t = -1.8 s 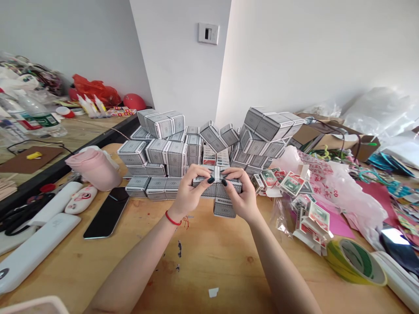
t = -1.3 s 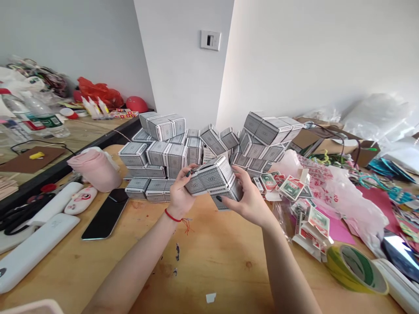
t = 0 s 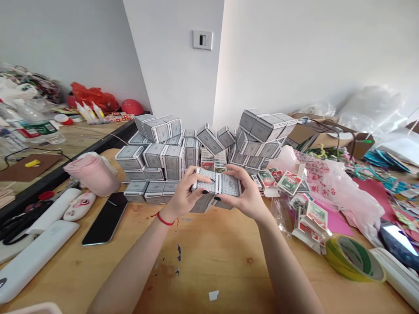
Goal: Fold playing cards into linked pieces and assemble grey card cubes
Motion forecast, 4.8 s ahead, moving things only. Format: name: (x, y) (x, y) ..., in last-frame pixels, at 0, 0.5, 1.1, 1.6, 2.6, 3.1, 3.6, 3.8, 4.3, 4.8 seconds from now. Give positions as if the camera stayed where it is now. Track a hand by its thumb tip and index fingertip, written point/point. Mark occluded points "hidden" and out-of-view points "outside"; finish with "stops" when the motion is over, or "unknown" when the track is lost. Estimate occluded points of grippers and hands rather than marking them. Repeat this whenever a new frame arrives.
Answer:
linked grey playing-card cube assembly: (215, 188) (211, 185) (213, 190) (211, 197) (212, 192) (211, 179) (211, 174) (211, 176) (217, 173) (218, 172)
left hand: (207, 191)/(211, 185) (205, 185)/(203, 170) (201, 179)/(207, 177) (206, 186)/(210, 175) (203, 179)/(207, 167) (196, 169)/(202, 171) unknown
right hand: (219, 198)/(226, 168) (226, 190)/(228, 168) (222, 188)/(224, 167) (211, 199)/(212, 178) (211, 203)/(212, 182) (223, 186)/(216, 180) (224, 179)/(217, 181) (218, 188)/(211, 184) (217, 183)/(213, 182) (217, 184)/(213, 179)

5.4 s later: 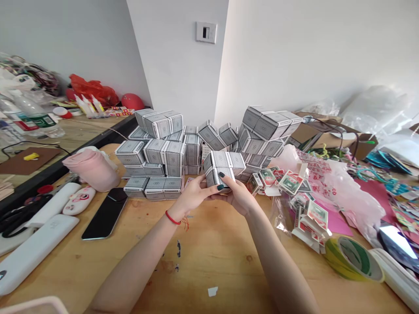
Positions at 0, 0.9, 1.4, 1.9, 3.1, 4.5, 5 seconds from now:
linked grey playing-card cube assembly: (222, 170) (225, 184) (220, 194) (219, 197) (223, 201) (219, 206) (219, 207)
left hand: (220, 187)/(220, 177) (212, 185)/(220, 182) (217, 208)/(219, 195) (216, 209)/(222, 194) (213, 206)/(215, 190) (226, 226)/(211, 196) (224, 225)/(212, 199)
right hand: (222, 176)/(216, 178) (225, 182)/(233, 204) (219, 203)/(220, 188) (222, 214)/(220, 189) (216, 217)/(229, 187) (206, 226)/(235, 199) unknown

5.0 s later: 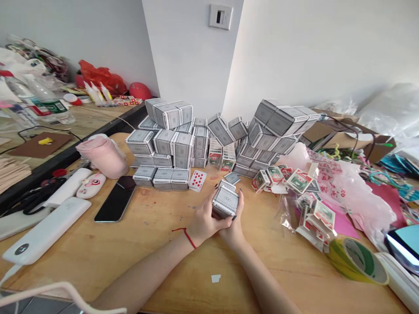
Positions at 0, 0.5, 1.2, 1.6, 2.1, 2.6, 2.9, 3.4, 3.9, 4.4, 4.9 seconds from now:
linked grey playing-card cube assembly: (225, 200) (226, 198) (224, 201) (223, 202) (224, 202) (241, 193) (233, 194) (235, 193) (236, 192) stops
left hand: (229, 217)/(218, 192) (232, 219)/(218, 190) (221, 219)/(220, 192) (221, 216)/(215, 192) (220, 216)/(220, 199) (229, 213)/(222, 192) (226, 204)/(228, 194) (225, 201)/(231, 194) (224, 198)/(231, 192) (224, 194)/(231, 189) (222, 195)/(227, 191)

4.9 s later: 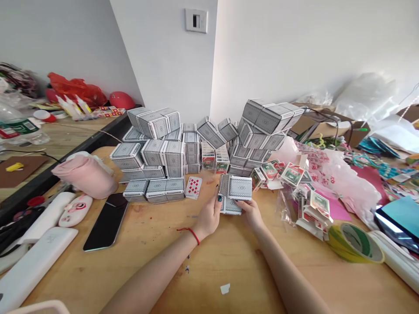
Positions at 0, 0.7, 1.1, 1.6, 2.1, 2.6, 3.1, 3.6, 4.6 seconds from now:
linked grey playing-card cube assembly: (234, 192) (234, 193) (233, 192) (229, 187) (226, 183) stops
left hand: (220, 200)/(225, 194) (221, 201)/(224, 193) (219, 200)/(222, 193) (216, 197)/(214, 183) (215, 194)/(213, 181) (215, 193)/(212, 181) (219, 195)/(214, 182) (214, 193)/(212, 181) (216, 194)/(212, 179)
right hand: (236, 202)/(234, 193) (236, 202)/(235, 198) (235, 201)/(233, 196) (232, 210)/(232, 205) (232, 209)/(226, 200) (228, 208)/(222, 199) (229, 209)/(224, 199) stops

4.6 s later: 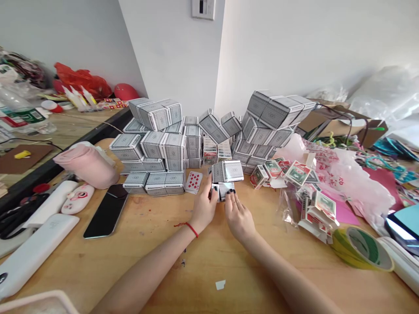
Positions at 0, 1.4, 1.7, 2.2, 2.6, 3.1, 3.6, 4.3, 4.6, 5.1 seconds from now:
linked grey playing-card cube assembly: (226, 177) (232, 187) (237, 187) (236, 185) (236, 186) (235, 185) (236, 184) (236, 186) (234, 188) (230, 191)
left hand: (215, 189)/(213, 174) (216, 193)/(217, 179) (224, 206)/(222, 182) (226, 211)/(225, 186) (225, 212)/(227, 193) (227, 212)/(228, 190) (225, 208)/(226, 187) (226, 211)/(228, 192) (222, 213)/(225, 198) (219, 219)/(217, 210)

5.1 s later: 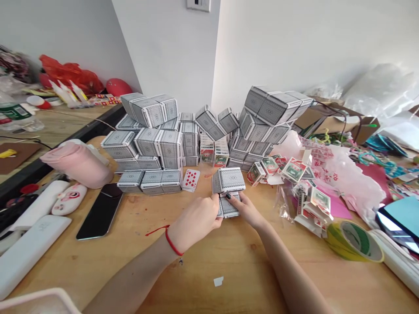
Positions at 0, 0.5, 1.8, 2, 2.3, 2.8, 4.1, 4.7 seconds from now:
linked grey playing-card cube assembly: (228, 188) (231, 186) (231, 184) (231, 183) (234, 183) stops
left hand: (217, 217)/(215, 208) (224, 215)/(223, 209) (226, 211)/(221, 210) (226, 209)/(221, 211) (229, 203)/(230, 193) (227, 204)/(233, 192) (230, 206)/(234, 191) (227, 209)/(230, 196)

